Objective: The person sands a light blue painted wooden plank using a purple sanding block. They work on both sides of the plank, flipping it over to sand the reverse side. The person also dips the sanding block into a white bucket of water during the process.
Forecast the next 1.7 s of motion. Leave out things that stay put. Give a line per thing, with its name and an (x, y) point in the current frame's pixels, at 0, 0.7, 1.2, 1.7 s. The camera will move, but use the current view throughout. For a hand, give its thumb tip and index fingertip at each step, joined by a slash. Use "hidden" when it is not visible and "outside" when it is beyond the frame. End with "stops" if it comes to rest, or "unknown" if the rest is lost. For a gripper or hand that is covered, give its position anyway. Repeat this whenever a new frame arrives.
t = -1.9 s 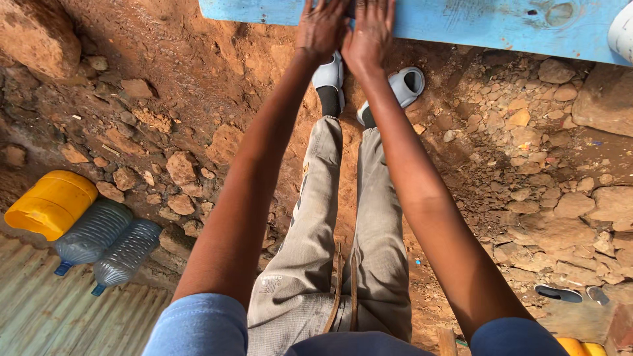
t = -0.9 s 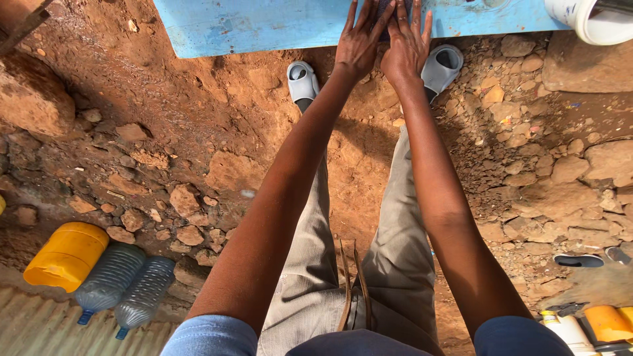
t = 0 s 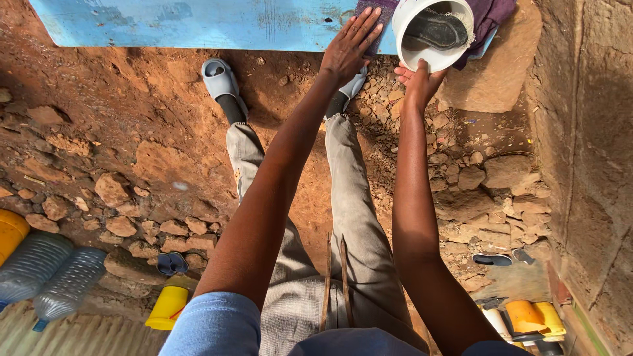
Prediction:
purple sanding block: (374, 20) (295, 8) (306, 25) (313, 33)
white plastic bucket: (432, 32) (430, 89) (496, 93) (483, 88)
left hand: (369, 61)/(379, 19) (316, 45)/(306, 3) (317, 53)/(314, 15) (313, 42)/(311, 16)
right hand: (425, 61)/(445, 57) (427, 116)/(424, 110) (493, 98)/(484, 88) (480, 90)/(466, 105)

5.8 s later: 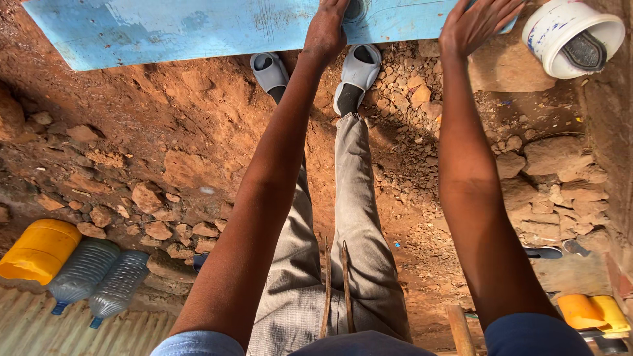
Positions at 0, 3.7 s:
left hand: (334, 27)/outside (241, 3)/outside

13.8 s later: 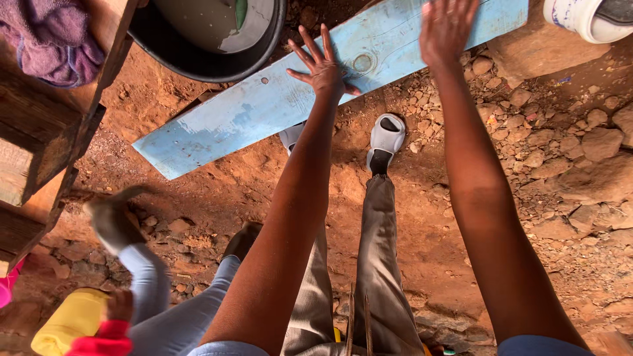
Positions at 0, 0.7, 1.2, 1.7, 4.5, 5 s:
left hand: (361, 90)/(321, 23) (371, 91)/(329, 24) (379, 92)/(338, 18) (390, 89)/(347, 22) (244, 158)/(255, 143) unknown
right hand: (427, 7)/outside outside outside (407, 11)/outside unknown

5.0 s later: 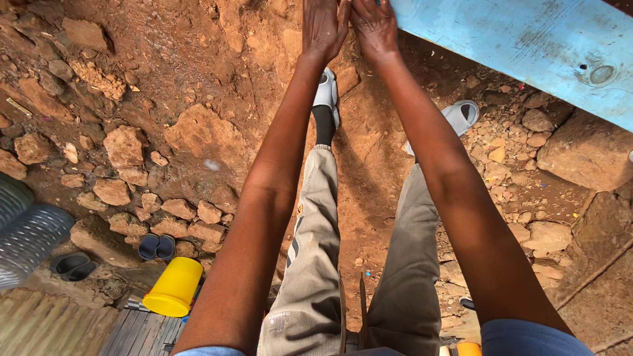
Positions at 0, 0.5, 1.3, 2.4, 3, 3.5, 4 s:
purple sanding block: hidden (515, 52) hidden (562, 26) (531, 41) (490, 11) outside
right hand: (364, 17)/(351, 3) (501, 74)/(513, 50) (584, 60)/(586, 63) (528, 44)/(571, 9) (500, 38)/(545, 27) outside (411, 14)/outside

